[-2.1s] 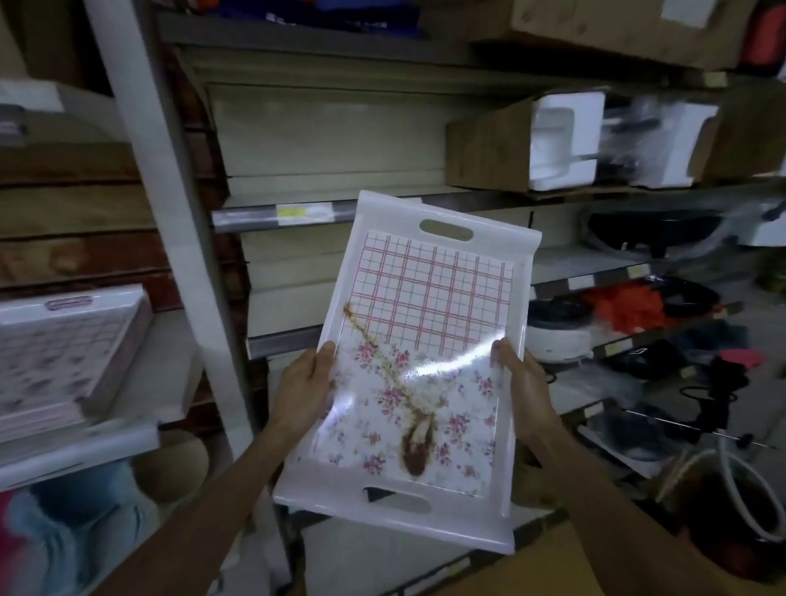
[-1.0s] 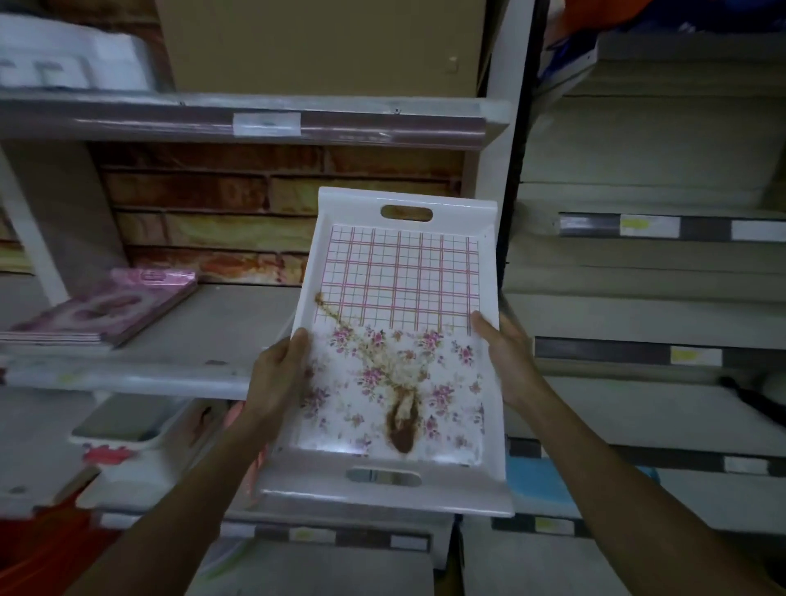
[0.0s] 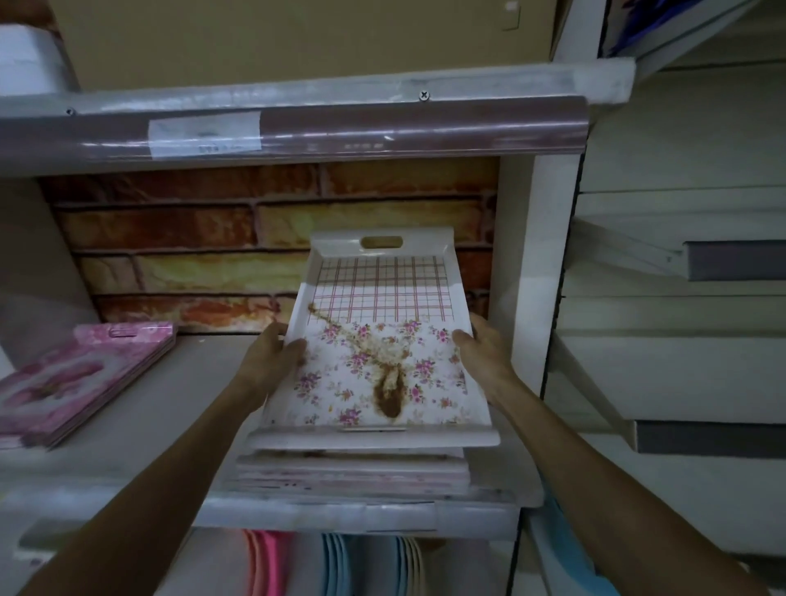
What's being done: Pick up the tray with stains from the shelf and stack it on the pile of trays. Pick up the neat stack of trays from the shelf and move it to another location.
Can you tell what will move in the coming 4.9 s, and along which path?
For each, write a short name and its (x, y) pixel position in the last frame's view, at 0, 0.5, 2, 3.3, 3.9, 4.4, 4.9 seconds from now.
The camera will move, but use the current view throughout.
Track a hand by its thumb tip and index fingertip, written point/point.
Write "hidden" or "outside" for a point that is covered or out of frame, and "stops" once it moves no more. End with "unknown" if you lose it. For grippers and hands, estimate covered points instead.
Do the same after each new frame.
stained white plaid and floral tray: (378, 338) (371, 374) (378, 381) stops
stack of pink floral trays: (68, 385) (68, 385) (68, 385) (43, 386) (61, 377) (86, 357) (216, 347)
left hand: (302, 341)/(296, 335) (293, 373)/(292, 373) (184, 363)/(198, 354) outside/(21, 437) (5, 407)/(24, 389) outside/(24, 379) (89, 321)/(121, 336)
right hand: (459, 333)/(449, 311) (444, 368)/(430, 352) (311, 314)/(307, 314) (136, 378)/(124, 376) (76, 363)/(64, 371) (99, 350)/(110, 350) (210, 310)/(213, 307)

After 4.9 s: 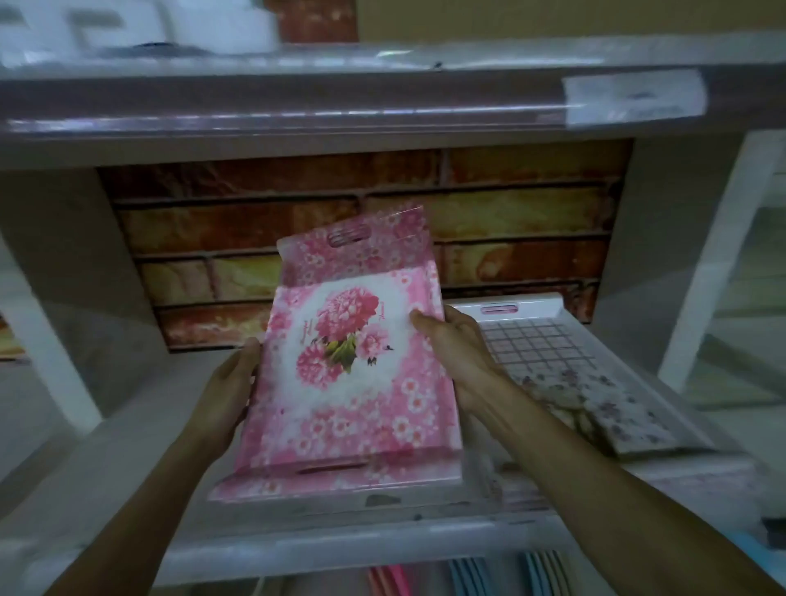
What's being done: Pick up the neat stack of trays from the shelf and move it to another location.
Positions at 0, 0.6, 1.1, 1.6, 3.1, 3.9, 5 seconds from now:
stained white plaid and floral tray: (565, 387) (565, 387) (565, 387) (565, 387) (565, 387) (636, 465) (678, 491)
stack of pink floral trays: (348, 356) (584, 330) (584, 350) (578, 368) (577, 373) (575, 370) (590, 369)
stack of white patterned trays: (626, 485) (626, 485) (626, 485) (626, 485) (626, 485) (624, 492) (669, 511)
left hand: (259, 337)/(283, 352) (463, 312)/(466, 345) (484, 338)/(476, 365) (481, 354)/(466, 381) (471, 350)/(479, 369) (466, 355)/(485, 364) (493, 360)/(482, 353)
right hand: (412, 314)/(406, 311) (613, 276)/(605, 294) (618, 327)/(616, 338) (613, 346)/(626, 365) (602, 348)/(606, 369) (633, 349)/(611, 361) (617, 332)/(596, 316)

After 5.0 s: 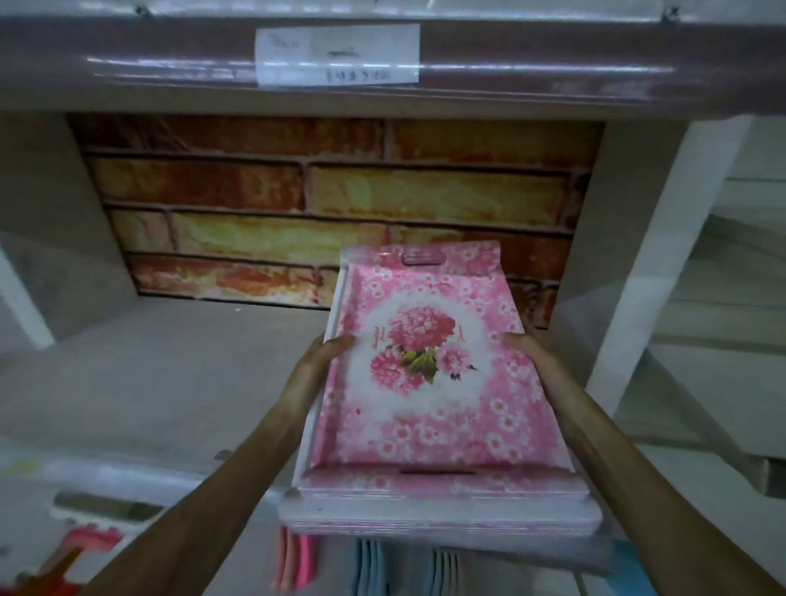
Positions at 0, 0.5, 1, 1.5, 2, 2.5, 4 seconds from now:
stained white plaid and floral tray: (436, 507) outside outside outside outside outside outside
stack of pink floral trays: (426, 369) (281, 424) outside outside outside outside outside
stack of white patterned trays: (438, 527) hidden hidden hidden hidden hidden outside
left hand: (359, 345)/(365, 337) (152, 431)/(148, 401) outside unknown
right hand: (500, 338)/(492, 318) (367, 358)/(362, 324) outside outside outside outside outside

